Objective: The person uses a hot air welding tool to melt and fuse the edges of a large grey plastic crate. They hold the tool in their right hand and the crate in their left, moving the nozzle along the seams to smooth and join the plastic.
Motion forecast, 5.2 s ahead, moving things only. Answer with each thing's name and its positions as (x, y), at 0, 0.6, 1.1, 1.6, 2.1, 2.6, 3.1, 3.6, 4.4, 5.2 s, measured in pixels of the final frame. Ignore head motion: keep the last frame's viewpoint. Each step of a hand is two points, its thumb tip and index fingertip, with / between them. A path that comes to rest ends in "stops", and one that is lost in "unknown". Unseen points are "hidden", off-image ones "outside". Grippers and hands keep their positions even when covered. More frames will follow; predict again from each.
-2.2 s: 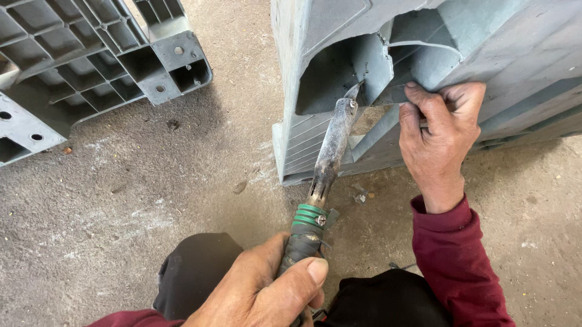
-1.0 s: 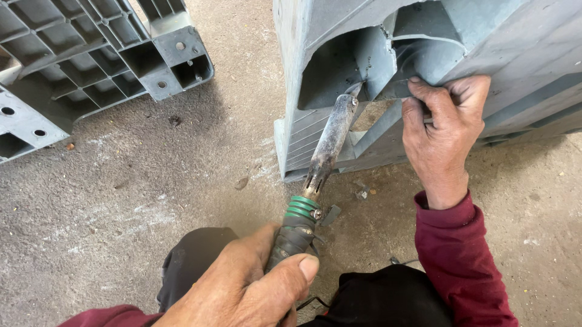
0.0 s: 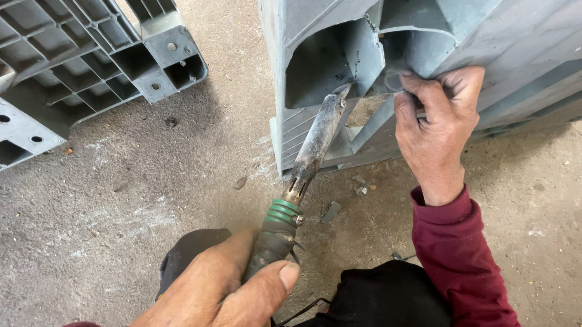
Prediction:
plastic welding iron with green and black handle: (291, 197) (292, 196) (283, 204) (283, 207) (287, 205) (281, 209) (279, 207) (281, 205) (272, 211) (287, 218)
left hand: (274, 268)/(253, 244) (285, 264)/(263, 247) (275, 274)/(255, 250) (278, 279)/(262, 262) (279, 274)/(255, 245) (273, 281)/(257, 258) (271, 281)/(260, 260) (272, 277)/(263, 253) (265, 286)/(249, 261) (294, 268)/(272, 234)

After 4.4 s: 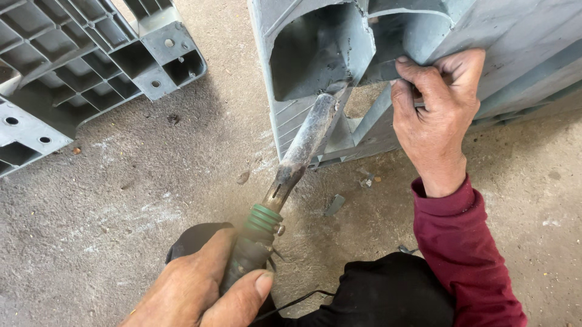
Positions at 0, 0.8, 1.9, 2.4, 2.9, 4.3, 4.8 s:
plastic welding iron with green and black handle: (271, 203) (287, 211) (302, 200) (309, 194) (310, 185) (314, 187) (311, 183)
left hand: (263, 276)/(250, 253) (294, 259)/(273, 226) (300, 278)/(271, 221) (308, 277)/(278, 222) (311, 265)/(278, 207) (316, 265)/(282, 209) (310, 267)/(282, 205)

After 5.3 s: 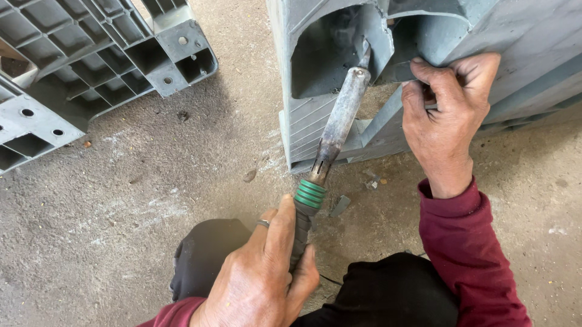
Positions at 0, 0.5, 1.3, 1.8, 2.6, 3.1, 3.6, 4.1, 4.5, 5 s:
plastic welding iron with green and black handle: (316, 178) (314, 176) (310, 173) (307, 178) (310, 182) (313, 189) (316, 204) (359, 222) (387, 241) (414, 249)
left hand: (310, 261)/(283, 201) (305, 256)/(283, 198) (292, 258)/(288, 215) (290, 266)/(283, 225) (294, 271)/(283, 231) (297, 279)/(289, 239) (300, 287)/(287, 231) (341, 286)/(325, 233) (370, 302)/(350, 250) outside/(387, 282)
right hand: (412, 79)/(413, 76) (414, 81)/(415, 75) (413, 77)/(414, 76) (413, 72)/(416, 74) (410, 76)/(412, 74) (409, 75)/(411, 76) (413, 77)/(413, 73) (413, 269)/(403, 255) (369, 317)/(366, 291) (419, 326)/(419, 294)

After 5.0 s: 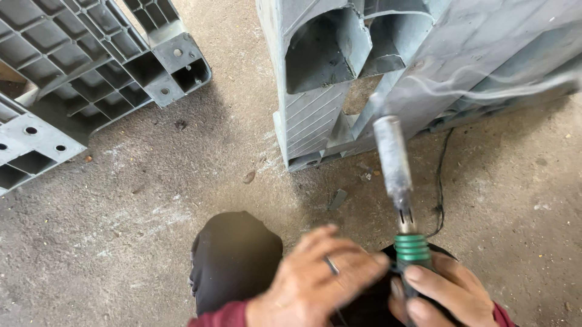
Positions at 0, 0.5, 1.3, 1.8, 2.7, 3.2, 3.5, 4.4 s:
plastic welding iron with green and black handle: (407, 229) (431, 208) (437, 151) (442, 125) (400, 141) (415, 122) (402, 115) (395, 139)
left hand: (375, 312)/(385, 260) (304, 60)/outside (313, 79)/(278, 6) (309, 79)/(280, 14) (319, 113)/(307, 47) (320, 104)/(283, 55) (315, 108)/(284, 62) (301, 116)/(281, 80)
right hand: (419, 300)/(416, 270) (489, 260)/(434, 267) (510, 200)/(451, 207) (497, 199)/(482, 176) (374, 197)/(432, 176) (373, 179)/(432, 157) (360, 165)/(422, 144) (363, 194)/(411, 171)

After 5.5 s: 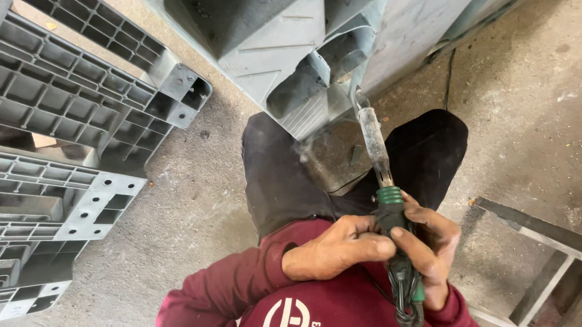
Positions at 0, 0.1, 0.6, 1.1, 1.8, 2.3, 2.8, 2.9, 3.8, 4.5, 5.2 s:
plastic welding iron with green and black handle: (386, 183) (390, 182) (383, 182) (358, 162) (342, 159) (357, 169) (364, 171) (372, 183) (431, 140) (456, 150) (448, 168)
left hand: (384, 245)/(402, 236) (393, 245)/(406, 232) (382, 227)/(379, 199) (296, 141)/(241, 108) (287, 99)/(250, 78) (285, 103)/(244, 81) (291, 101)/(249, 78) (287, 132)/(242, 90) (369, 56)/(374, 63) (365, 70)/(372, 65) (361, 72)/(378, 60)
right hand: (385, 233)/(394, 229) (388, 234)/(397, 228) (400, 205)/(374, 188) (358, 176)/(348, 174) (333, 175)/(339, 165) (351, 191)/(359, 174) (380, 231)/(386, 187) (383, 241)/(391, 199) (417, 171)/(432, 147) (434, 189)/(445, 160) (442, 204)/(470, 171)

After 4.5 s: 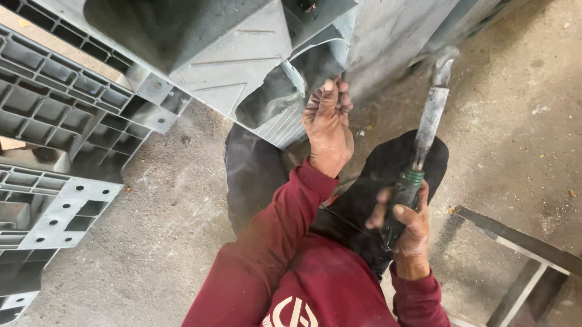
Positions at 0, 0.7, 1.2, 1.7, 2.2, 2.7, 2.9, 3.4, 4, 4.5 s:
plastic welding iron with green and black handle: (416, 167) (411, 184) (396, 153) (395, 153) (390, 152) (393, 156) (394, 157) (395, 156) (399, 149) (402, 149)
right hand: (394, 205)/(407, 176) (405, 219)/(430, 188) (400, 196)/(413, 160) (399, 200)/(411, 160) (391, 208)/(408, 157) (395, 202)/(411, 166) (397, 203)/(408, 167) (401, 209)/(412, 162) (413, 203)/(415, 157) (417, 205)/(418, 157)

